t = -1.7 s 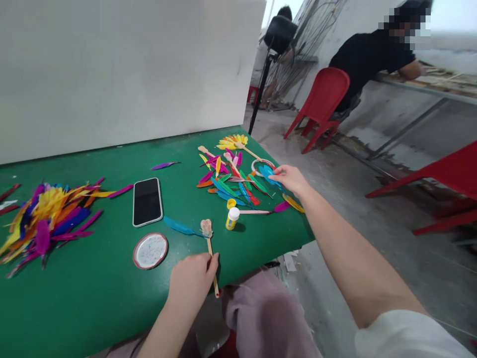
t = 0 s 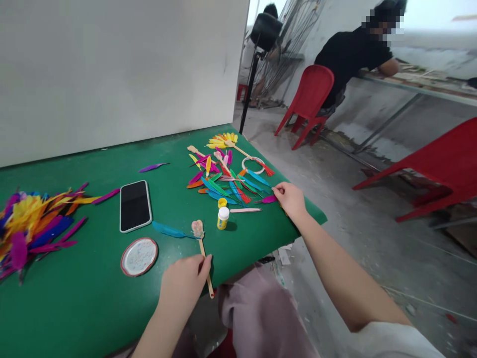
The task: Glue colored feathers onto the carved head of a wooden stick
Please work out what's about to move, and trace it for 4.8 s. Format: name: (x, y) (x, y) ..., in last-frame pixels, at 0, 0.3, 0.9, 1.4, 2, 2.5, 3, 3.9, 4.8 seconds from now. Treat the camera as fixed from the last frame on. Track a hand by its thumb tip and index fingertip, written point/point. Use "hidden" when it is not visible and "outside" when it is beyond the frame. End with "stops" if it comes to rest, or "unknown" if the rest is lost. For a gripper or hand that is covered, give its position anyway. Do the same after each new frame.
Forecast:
left hand: (207, 257)/(202, 273) (208, 257)/(202, 274) (208, 258)/(203, 274) (208, 258)/(203, 274) (208, 257)/(204, 273) (209, 257)/(204, 273) (208, 257)/(204, 273) (209, 257)/(204, 273) (213, 261)/(212, 268)
right hand: (274, 189)/(274, 192) (267, 189)/(269, 191) (261, 190)/(260, 190) (243, 185)/(243, 184) (235, 182)/(237, 185) (239, 180)/(237, 180) (238, 183)/(234, 180) (233, 196)/(235, 197) (251, 183)/(250, 179)

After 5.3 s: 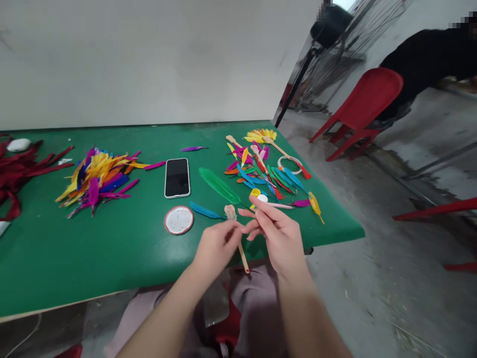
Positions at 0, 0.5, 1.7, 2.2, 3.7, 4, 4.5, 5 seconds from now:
yellow glue stick: (259, 201) (259, 201) (256, 203) (265, 199) (307, 177) (290, 182) (273, 180) (273, 181)
green feather: (221, 186) (209, 199) (207, 203) (204, 197) (220, 193) (233, 201) (236, 205) (240, 205)
left hand: (240, 228)/(242, 231) (209, 192)/(205, 198) (204, 195)/(201, 193) (198, 194)/(194, 190) (230, 186)/(232, 181) (240, 198)/(242, 186) (241, 203)/(245, 188) (244, 204)/(249, 189)
right hand: (256, 211)/(249, 196) (239, 217)/(231, 209) (256, 207)/(266, 196) (248, 194)/(253, 198) (308, 183)/(287, 175) (348, 172)/(281, 173) (288, 171)/(271, 167) (289, 172)/(267, 169)

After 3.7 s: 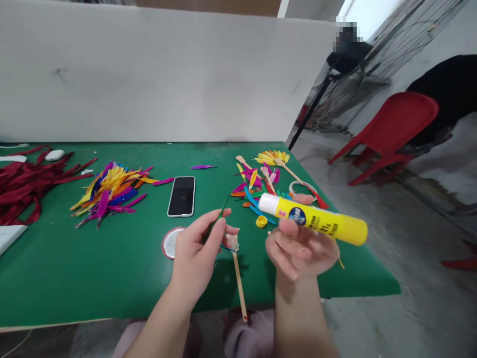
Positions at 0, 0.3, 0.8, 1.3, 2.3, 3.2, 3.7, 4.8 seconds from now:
yellow glue stick: (313, 220) (290, 223) (271, 217) (270, 219) (276, 218) (269, 218) (266, 218) (260, 218)
green feather: (215, 225) (227, 236) (229, 242) (234, 243) (230, 236) (235, 239) (238, 231) (236, 226)
left hand: (226, 219)/(229, 211) (235, 235)/(240, 220) (236, 241)/(242, 222) (238, 243)/(246, 225) (232, 243)/(238, 225) (238, 243)/(241, 226) (235, 242)/(242, 222) (229, 239)/(236, 222)
right hand: (312, 229)/(290, 214) (361, 225)/(281, 213) (291, 210)/(272, 204) (291, 212)/(266, 205) (291, 211)/(279, 208) (283, 214)/(274, 211) (281, 209)/(271, 211) (273, 208)/(265, 211)

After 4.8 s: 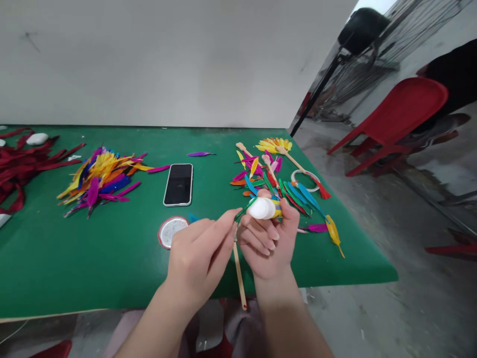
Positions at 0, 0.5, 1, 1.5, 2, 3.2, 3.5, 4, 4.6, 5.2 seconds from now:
yellow glue stick: (268, 208) (266, 209) (262, 209) stops
left hand: (231, 231)/(239, 213) (231, 233)/(243, 217) (229, 229)/(240, 215) (228, 228)/(237, 213) (225, 228)/(233, 213) (231, 231)/(237, 222) (233, 229)/(239, 220) (239, 234)/(247, 223) (235, 228)/(242, 220) (238, 230)/(248, 219)
right hand: (280, 197)/(272, 200) (276, 198)/(269, 199) (272, 198)/(265, 201) (270, 197)/(264, 200) (271, 194)/(262, 204) (277, 187)/(270, 222) (266, 190)/(265, 222) (272, 188)/(263, 216) (268, 192)/(262, 215) (268, 193)/(263, 215)

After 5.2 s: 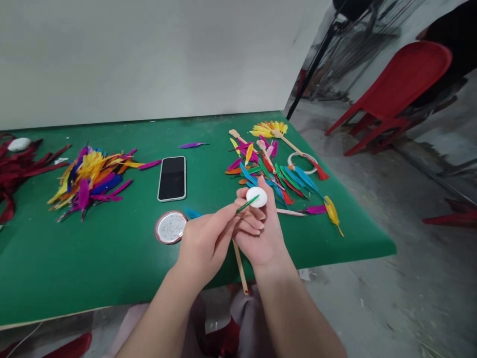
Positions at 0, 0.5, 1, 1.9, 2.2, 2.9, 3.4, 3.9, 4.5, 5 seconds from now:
yellow glue stick: (257, 198) (255, 197) (255, 193) (250, 191) (251, 191) (247, 189) (246, 189) (247, 189) stops
green feather: (241, 209) (235, 204) (238, 207) (225, 207) (228, 207) (223, 205) (229, 207) (223, 207) (230, 209) (229, 208)
left hand: (234, 219)/(243, 207) (230, 216)/(238, 207) (231, 218)/(239, 209) (227, 215)/(237, 203) (229, 216)/(240, 205) (226, 211)/(238, 205) (229, 216)/(242, 209) (228, 211)/(239, 212) (235, 217)/(250, 216) (232, 215)/(246, 213)
right hand: (263, 178)/(259, 201) (261, 179)/(256, 197) (262, 177)/(253, 193) (258, 175)/(245, 198) (257, 177)/(241, 189) (256, 176)/(244, 197) (256, 178)/(240, 189) (255, 178)/(243, 198) (259, 177)/(242, 188) (260, 178)/(243, 188)

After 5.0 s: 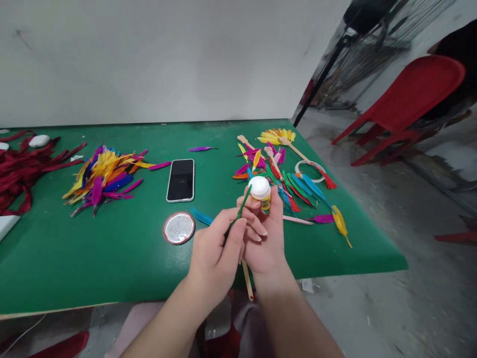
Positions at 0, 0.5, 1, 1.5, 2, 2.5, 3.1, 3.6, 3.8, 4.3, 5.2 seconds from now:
green feather: (240, 212) (245, 214) (239, 212) (246, 214) (243, 213) (243, 214) (249, 216) (237, 210) (241, 212) (238, 210) (236, 211)
left hand: (244, 219)/(256, 218) (248, 224)/(258, 223) (243, 221)/(255, 219) (248, 225)/(261, 223) (245, 222)/(259, 219) (247, 224)/(262, 222) (247, 228)/(261, 223) (239, 221)/(250, 212) (242, 222)/(254, 213) (238, 219)/(250, 209) (233, 218)/(246, 213)

